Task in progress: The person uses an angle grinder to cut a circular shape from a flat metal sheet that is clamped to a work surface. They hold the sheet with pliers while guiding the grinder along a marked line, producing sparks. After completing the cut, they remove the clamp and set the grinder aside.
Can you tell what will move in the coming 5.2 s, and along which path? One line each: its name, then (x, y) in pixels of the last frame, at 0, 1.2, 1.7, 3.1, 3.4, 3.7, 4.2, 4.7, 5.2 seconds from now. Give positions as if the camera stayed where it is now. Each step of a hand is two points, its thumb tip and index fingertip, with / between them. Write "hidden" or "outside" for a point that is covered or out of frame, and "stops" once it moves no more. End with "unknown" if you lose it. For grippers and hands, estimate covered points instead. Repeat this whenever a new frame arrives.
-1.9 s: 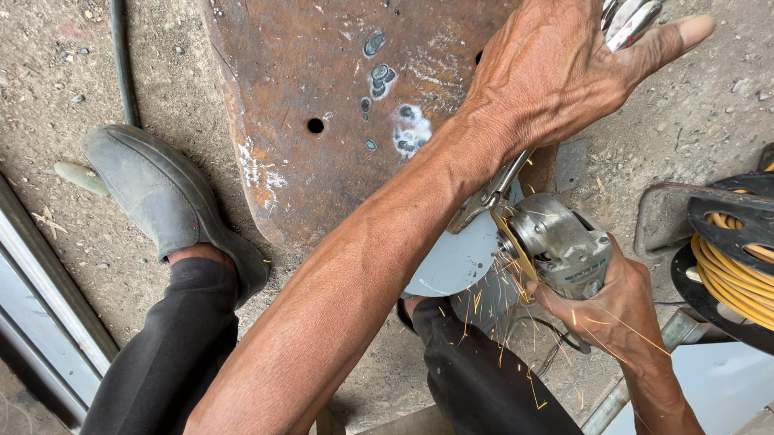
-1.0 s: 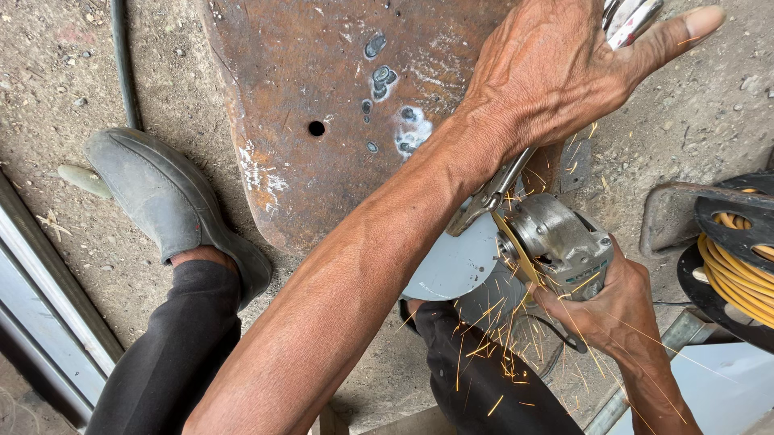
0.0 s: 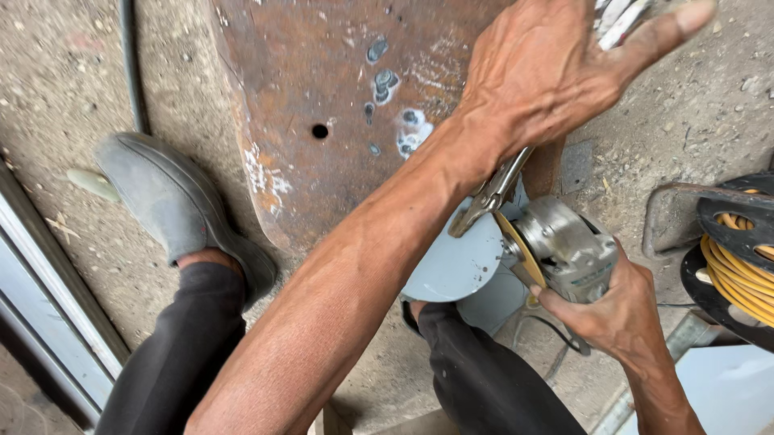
angle grinder with yellow disc: (566, 253) outside outside outside outside outside outside outside outside
steel locking pliers: (505, 181) (342, 169) (338, 118) hidden hidden hidden hidden hidden hidden
rounded light blue metal sheet: (457, 259) (470, 73) (470, 100) hidden hidden hidden hidden hidden hidden
left hand: (693, 38)/outside (270, 190)/(261, 206) (262, 75)/(227, 141) unknown
right hand: (542, 295)/(572, 246) outside outside/(641, 412) outside outside outside outside unknown

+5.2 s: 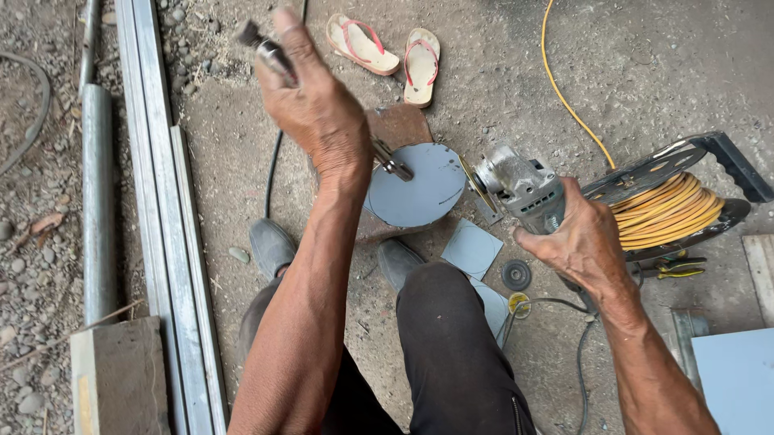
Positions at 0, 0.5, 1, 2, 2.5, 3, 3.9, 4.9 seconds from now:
angle grinder with yellow disc: (526, 193) (520, 213) (519, 220) (515, 220) (559, 263) (570, 270) (741, 375) (739, 431)
steel locking pliers: (380, 152) (357, 152) (340, 147) (332, 142) (385, 111) (392, 134) (401, 168) (401, 168)
rounded light blue metal sheet: (417, 185) (422, 179) (419, 159) (411, 145) (370, 209) (354, 203) stops
left hand: (284, 27)/(308, 67) (241, 82)/(266, 85) (216, 109)/(266, 125) (214, 128)/(266, 126) (404, 104)/(386, 109) (450, 158)/(441, 147) (655, 406)/(594, 379) outside
right hand: (521, 231)/(552, 185) (497, 240)/(529, 210) (494, 239)/(526, 216) (487, 240)/(511, 216) (528, 277)/(552, 261) (545, 283)/(562, 268) (729, 363)/(720, 342) outside/(727, 392)

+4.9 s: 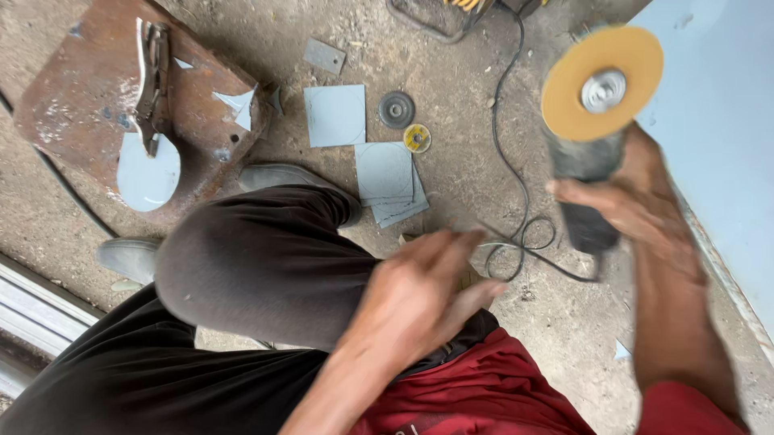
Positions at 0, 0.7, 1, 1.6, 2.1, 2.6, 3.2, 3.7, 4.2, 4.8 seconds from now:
angle grinder with yellow disc: (590, 145) (469, 184) (456, 173) (441, 182) hidden hidden hidden hidden hidden hidden
steel locking pliers: (149, 85) (149, 85) (149, 85) (149, 85) (137, 86) (191, 111) (204, 141) (220, 163) (203, 167) (209, 168)
rounded light blue metal sheet: (149, 172) (149, 172) (149, 172) (149, 172) (149, 172) (103, 136) (98, 120) (103, 123) (96, 116) (127, 118)
left hand: (495, 292)/(469, 234) (73, 275)/(43, 264) (42, 255)/(11, 244) (83, 68)/(105, 68) (241, 106)/(261, 115) (210, 122)/(253, 97) (217, 164)/(242, 145) (219, 187)/(254, 182) (225, 184)/(263, 211) (123, 146)/(119, 145)
right hand: (543, 192)/(574, 107) (454, 195)/(468, 182) (441, 178)/(455, 168) (454, 181)/(475, 172) (156, 84)/(99, 51) (174, 115)/(182, 103) (197, 158)/(240, 168) (221, 169)/(256, 178) (189, 150)/(188, 172) (195, 146)/(188, 169)

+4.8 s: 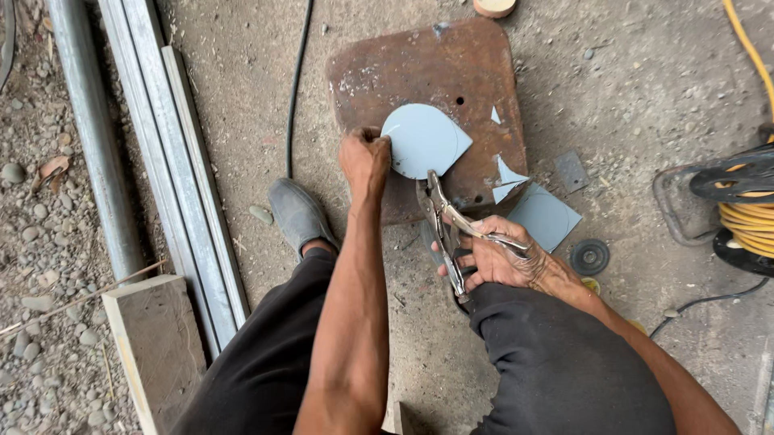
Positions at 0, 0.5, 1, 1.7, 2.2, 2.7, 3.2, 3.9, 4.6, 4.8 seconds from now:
angle grinder with yellow disc: hidden hidden hidden (620, 365) (620, 365) (620, 365) (620, 365) (620, 365) (610, 381) (607, 377)
steel locking pliers: (450, 230) (452, 231) (457, 241) (455, 248) (445, 222) (440, 212) (427, 214) (403, 193) (411, 188) (423, 191)
rounded light blue metal sheet: (423, 140) (421, 158) (431, 160) (440, 165) (443, 156) (441, 157) (455, 148) (473, 167) (469, 145) (478, 149)
left hand: (383, 144)/(376, 137) (384, 178)/(386, 180) (412, 198)/(414, 200) (421, 211)/(427, 225) (454, 258)/(435, 253) (441, 254)/(438, 253) (435, 252)/(418, 250) (380, 216)/(375, 207) (391, 217)/(375, 202) (400, 211)/(385, 184)
right hand: (479, 225)/(440, 222) (476, 229)/(438, 224) (473, 240)/(441, 226) (452, 249)/(447, 254) (431, 233)/(442, 245) (420, 226)/(443, 246) (514, 247)/(487, 247) (617, 434)/(631, 432) (576, 392)/(613, 398) (569, 363)/(611, 370)

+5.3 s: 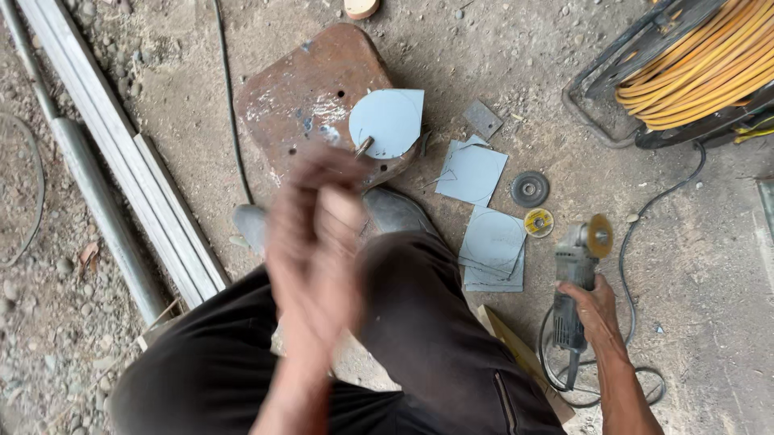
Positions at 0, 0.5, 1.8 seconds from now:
angle grinder with yellow disc: (576, 284) (713, 294) (715, 321)
left hand: (376, 217)/(356, 179) (692, 420)/(596, 287) (558, 381)/(564, 322)
right hand: (558, 284)/(572, 273) (718, 334)/(690, 267) outside/(743, 276)

